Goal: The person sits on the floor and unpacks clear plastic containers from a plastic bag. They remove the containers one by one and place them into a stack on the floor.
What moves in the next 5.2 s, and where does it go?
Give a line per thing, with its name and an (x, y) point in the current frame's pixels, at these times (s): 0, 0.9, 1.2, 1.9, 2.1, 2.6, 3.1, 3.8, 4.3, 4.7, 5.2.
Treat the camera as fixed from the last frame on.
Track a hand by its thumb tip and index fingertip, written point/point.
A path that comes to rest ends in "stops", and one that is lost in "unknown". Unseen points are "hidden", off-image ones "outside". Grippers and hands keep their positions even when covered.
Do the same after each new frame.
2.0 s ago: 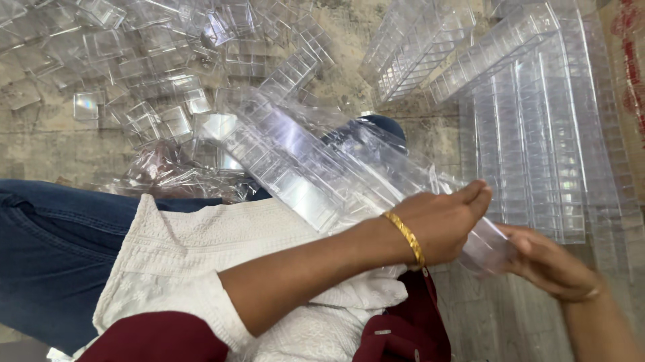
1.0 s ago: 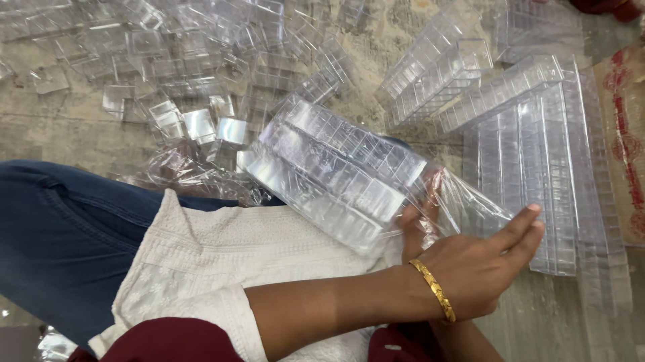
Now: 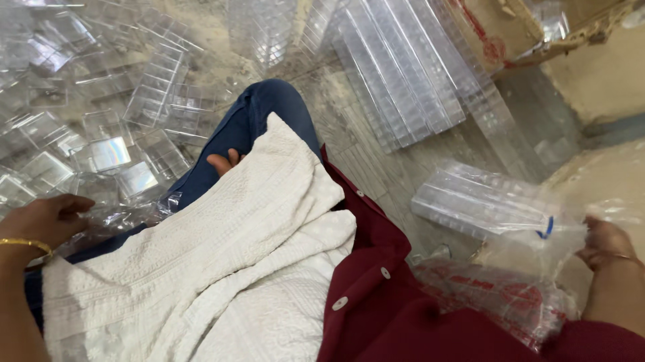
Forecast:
clear plastic bag packed with container stacks: (482, 203) (451, 201) (451, 201) (451, 201) (451, 201) (451, 201) (451, 201) (451, 201) (451, 201) hidden hidden
thin clear plastic bag: (116, 213) (103, 213) (110, 211) (123, 163) (118, 166) (135, 158) (185, 156) (185, 161) (151, 163) (124, 166) (122, 164)
long stack of clear containers: (272, 30) (272, 30) (272, 30) (272, 30) (272, 30) (272, 30) (272, 30) (272, 30) (272, 30) outside (335, 60)
left hand: (93, 218)/(90, 202) (75, 240)/(65, 204) (72, 203)/(70, 199) (74, 117)/(80, 116) (67, 124)/(73, 125) (63, 105)/(66, 87) (172, 135)/(134, 118) (168, 149)/(165, 137) (96, 185)/(73, 138) (87, 162)/(76, 120) (89, 147)/(83, 121)

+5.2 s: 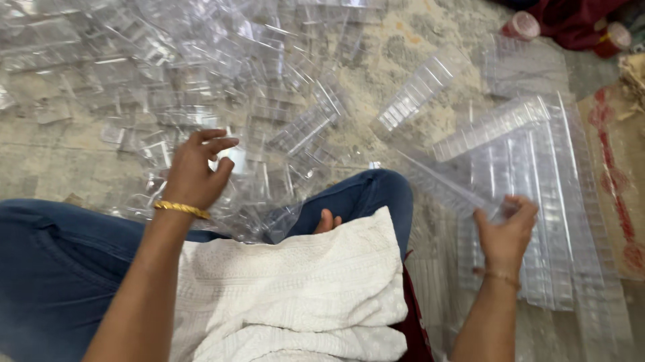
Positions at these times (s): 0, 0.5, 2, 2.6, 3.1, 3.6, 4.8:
thin clear plastic bag: (247, 196) (254, 189) (306, 89) (332, 122) (360, 201) (318, 204) (325, 208)
long stack of clear containers: (453, 186) (423, 215) (398, 161) (358, 138) (337, 174) (311, 178) (291, 162)
long stack of clear containers: (415, 96) (415, 96) (415, 96) (415, 96) (415, 96) (415, 96) (407, 151)
left hand: (228, 158)/(237, 139) (242, 144)/(249, 125) (421, 158)/(437, 156) (414, 240)/(426, 226) (478, 318)/(518, 314) (415, 239)/(440, 210) (382, 196)/(404, 174)
right hand: (471, 212)/(504, 198) (434, 266)/(454, 247) (417, 223)/(436, 185) (403, 232)/(410, 216) (345, 232)/(357, 203) (447, 262)/(431, 236) (411, 195)/(430, 178)

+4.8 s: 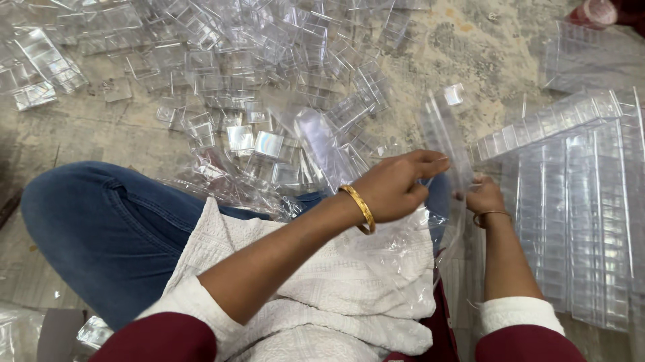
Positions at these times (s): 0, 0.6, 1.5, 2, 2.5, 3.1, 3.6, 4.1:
thin clear plastic bag: (358, 196) (364, 183) (379, 113) (387, 116) (397, 120) (384, 109) (373, 110) (367, 105)
long stack of clear containers: (324, 151) (331, 164) (352, 116) (361, 134) (366, 138) (365, 131) (359, 135) (352, 131)
long stack of clear containers: (446, 146) (492, 223) (397, 123) (379, 114) (386, 118) (384, 110) (380, 122) (367, 111)
long stack of clear containers: (544, 124) (544, 124) (544, 124) (539, 146) (478, 196) (502, 164) (414, 92) (386, 86)
left hand: (418, 187)/(443, 166) (438, 143)/(448, 147) (516, 73)/(510, 79) (480, 52)/(509, 38) (466, 51)/(493, 41) (489, 48)/(521, 34) (516, 46)/(543, 37) (581, 7)/outside
right hand: (448, 191)/(470, 175) (531, 280)/(545, 239) (437, 117)/(431, 98) (555, 148)/(585, 120) (454, 237)/(478, 233) (514, 226)/(571, 195) (429, 104)/(438, 76) (396, 86)/(422, 48)

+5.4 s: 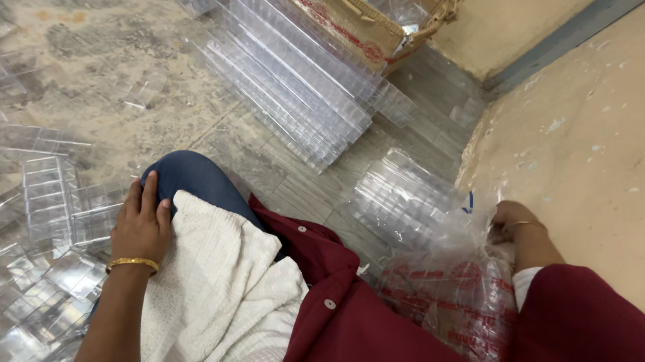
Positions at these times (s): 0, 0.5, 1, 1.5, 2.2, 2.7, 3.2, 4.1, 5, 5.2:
left hand: (166, 203)/(152, 175) outside outside outside outside outside unknown
right hand: (489, 213)/(492, 222) (415, 137)/(424, 127) (50, 222)/(18, 194) (98, 205)/(80, 183) (19, 91)/(40, 94) outside outside outside (3, 123)/outside outside

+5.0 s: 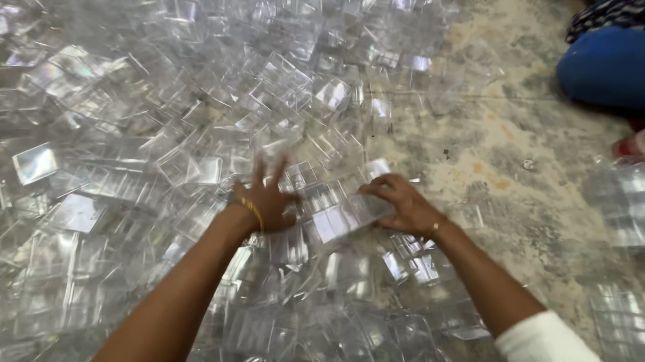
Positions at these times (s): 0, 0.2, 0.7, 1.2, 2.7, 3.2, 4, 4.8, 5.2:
short stack of clear containers: (348, 216) (316, 309) hidden hidden hidden hidden hidden hidden hidden
left hand: (294, 223)/(301, 200) (247, 318)/(293, 287) (306, 216)/(301, 172) (293, 231)/(282, 180) outside outside outside outside outside
right hand: (370, 227)/(357, 190) (351, 317)/(332, 261) (548, 260)/(545, 245) (383, 293)/(382, 263) outside outside outside outside outside

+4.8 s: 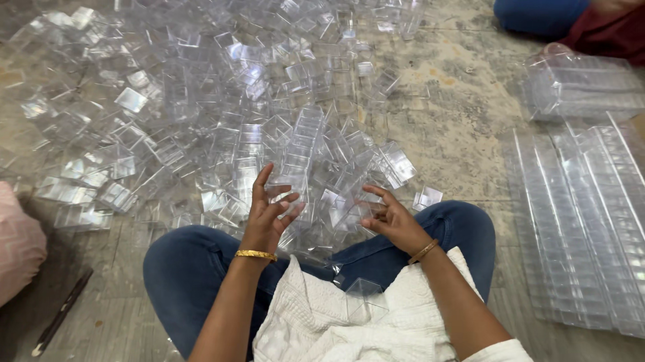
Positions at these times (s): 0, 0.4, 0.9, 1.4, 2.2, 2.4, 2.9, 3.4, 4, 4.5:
small clear plastic container: (363, 211) (359, 206) (367, 215) (364, 211) (370, 218) (372, 220) (298, 213) (307, 220) (328, 229) (491, 213)
left hand: (285, 201)/(271, 172) (294, 192)/(280, 179) (291, 186)/(275, 167) (287, 184)/(270, 162) (271, 194)/(259, 172) (268, 192)/(251, 172) (270, 194)/(251, 179) (273, 198)/(265, 183) (320, 252)/(301, 205) (285, 237)/(274, 196)
right hand: (364, 222)/(365, 187) (373, 215)/(378, 189) (359, 250)/(367, 224) (358, 229)/(367, 198) (357, 227)/(370, 202) (358, 228)/(370, 197) (303, 233)/(300, 192) (322, 241)/(332, 211) (346, 255)/(345, 222) (476, 234)/(509, 201)

